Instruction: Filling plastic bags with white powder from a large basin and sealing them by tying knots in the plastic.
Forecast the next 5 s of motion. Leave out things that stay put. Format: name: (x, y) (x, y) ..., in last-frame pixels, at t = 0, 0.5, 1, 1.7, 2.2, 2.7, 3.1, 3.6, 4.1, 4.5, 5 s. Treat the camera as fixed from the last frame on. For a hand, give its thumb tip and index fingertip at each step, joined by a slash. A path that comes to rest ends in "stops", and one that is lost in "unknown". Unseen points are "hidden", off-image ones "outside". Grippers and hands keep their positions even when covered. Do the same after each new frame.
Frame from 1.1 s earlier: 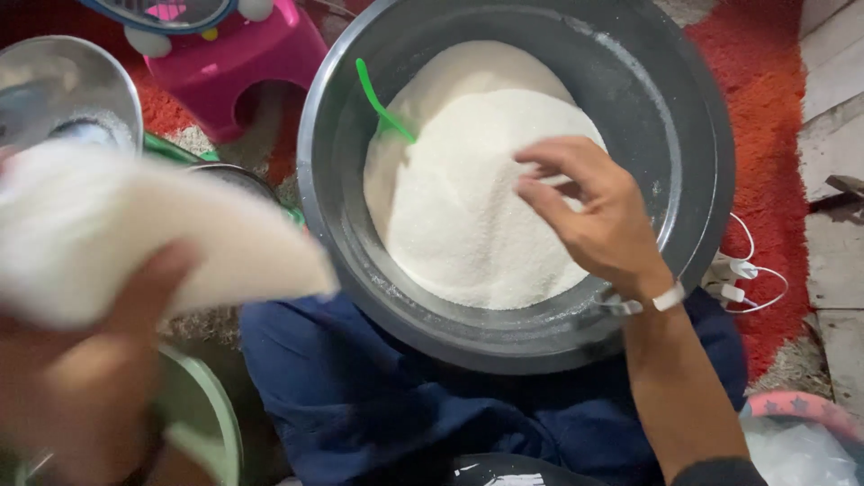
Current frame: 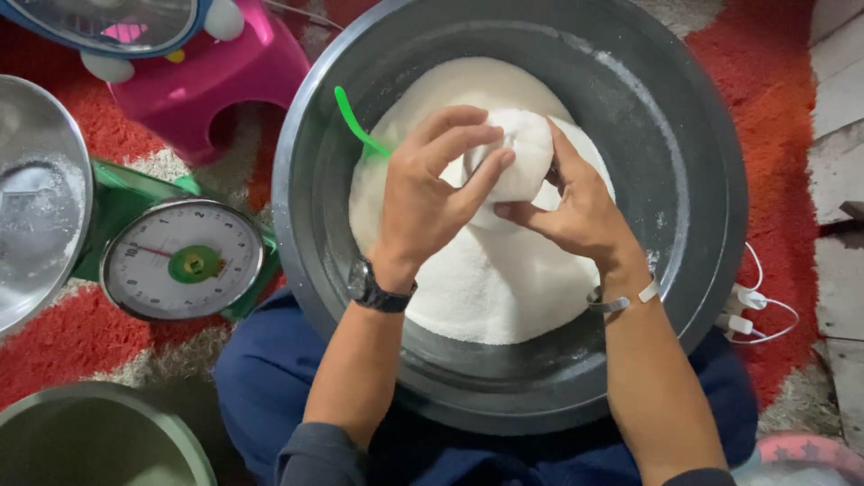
plastic bag of white powder: (510, 159) (507, 189) (505, 187) (505, 191) (508, 189) (507, 191) (509, 187) (506, 191) stops
left hand: (508, 158)/(503, 136) (497, 141)/(499, 147) (511, 158)/(513, 149) (503, 157)/(517, 157) (512, 152)/(519, 150) (513, 152)/(520, 154) (502, 156)/(507, 152) (512, 170)/(507, 160) (509, 161)/(515, 163) (511, 167)/(514, 164) (512, 157)/(526, 155)
right hand: (505, 219)/(518, 122) (509, 166)/(518, 139) (520, 155)/(519, 153) (528, 159)/(521, 155) (533, 149)/(526, 150) (534, 150)/(527, 155) (558, 141)/(546, 141) (525, 161)/(521, 165) (530, 158)/(518, 160) (531, 166)/(524, 167) (533, 158)/(524, 160)

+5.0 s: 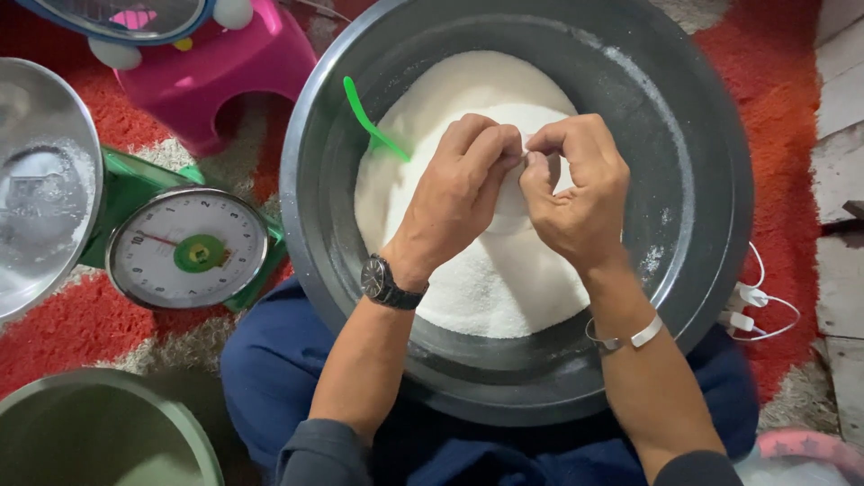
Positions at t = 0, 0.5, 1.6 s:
left hand: (515, 149)/(529, 147) (513, 154)/(534, 149) (512, 166)/(516, 162)

